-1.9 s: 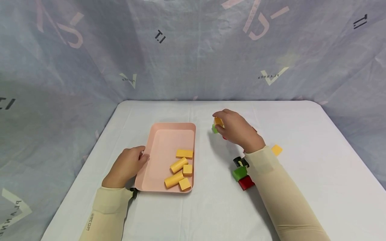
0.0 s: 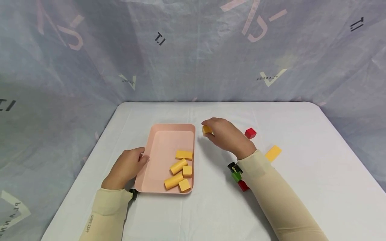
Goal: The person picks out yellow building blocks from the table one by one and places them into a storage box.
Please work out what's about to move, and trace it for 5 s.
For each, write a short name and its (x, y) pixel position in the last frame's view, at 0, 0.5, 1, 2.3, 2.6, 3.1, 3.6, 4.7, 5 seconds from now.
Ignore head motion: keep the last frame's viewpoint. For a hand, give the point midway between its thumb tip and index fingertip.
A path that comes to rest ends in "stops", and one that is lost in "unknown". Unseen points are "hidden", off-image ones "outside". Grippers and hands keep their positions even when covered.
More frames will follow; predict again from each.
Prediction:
yellow cube block: (207, 130) (205, 131) (203, 132) (196, 136) (195, 137) (192, 141) (190, 143) stops
right hand: (204, 132) (203, 134) (200, 135) (195, 140) (192, 141) (189, 145) stops

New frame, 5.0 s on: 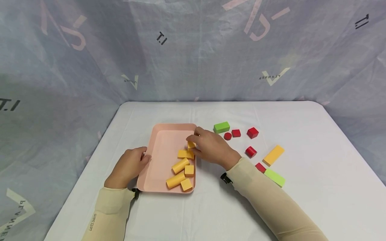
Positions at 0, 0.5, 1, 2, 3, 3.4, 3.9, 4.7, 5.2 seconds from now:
right hand: (190, 148) (191, 146) (193, 146) (193, 147) (194, 145) (194, 144) (196, 142) (204, 142) (212, 142)

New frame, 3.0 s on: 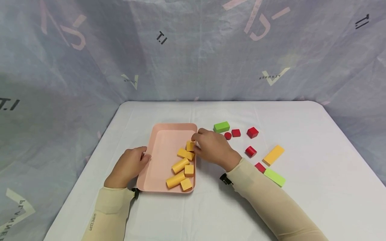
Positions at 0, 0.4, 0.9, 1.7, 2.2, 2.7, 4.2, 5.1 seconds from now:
right hand: (194, 145) (194, 144) (196, 142) (204, 142) (212, 142) (219, 139) (240, 135) (251, 138)

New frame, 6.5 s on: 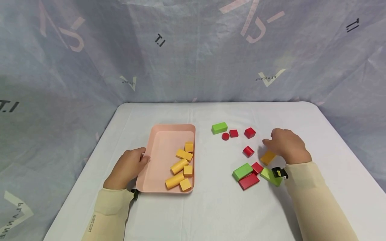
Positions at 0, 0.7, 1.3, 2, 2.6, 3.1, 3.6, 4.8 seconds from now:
long yellow rectangular block: (269, 157) (268, 156) (270, 154) (272, 150) (270, 139) (268, 132) (263, 129) (244, 129)
right hand: (269, 144) (269, 149) (270, 151) (271, 149) (271, 144) (273, 136) (268, 130) (246, 132)

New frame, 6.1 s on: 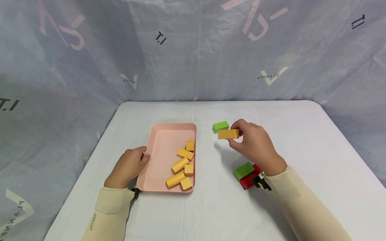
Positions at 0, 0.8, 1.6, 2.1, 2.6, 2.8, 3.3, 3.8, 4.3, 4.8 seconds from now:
long yellow rectangular block: (228, 134) (215, 141) (206, 145) (202, 147) (197, 151) (196, 153) (192, 160) (192, 161) (192, 156) (192, 156)
right hand: (232, 136) (219, 143) (208, 148) (203, 148) (196, 153) (196, 155) (194, 164) (194, 167) (194, 167) (197, 164)

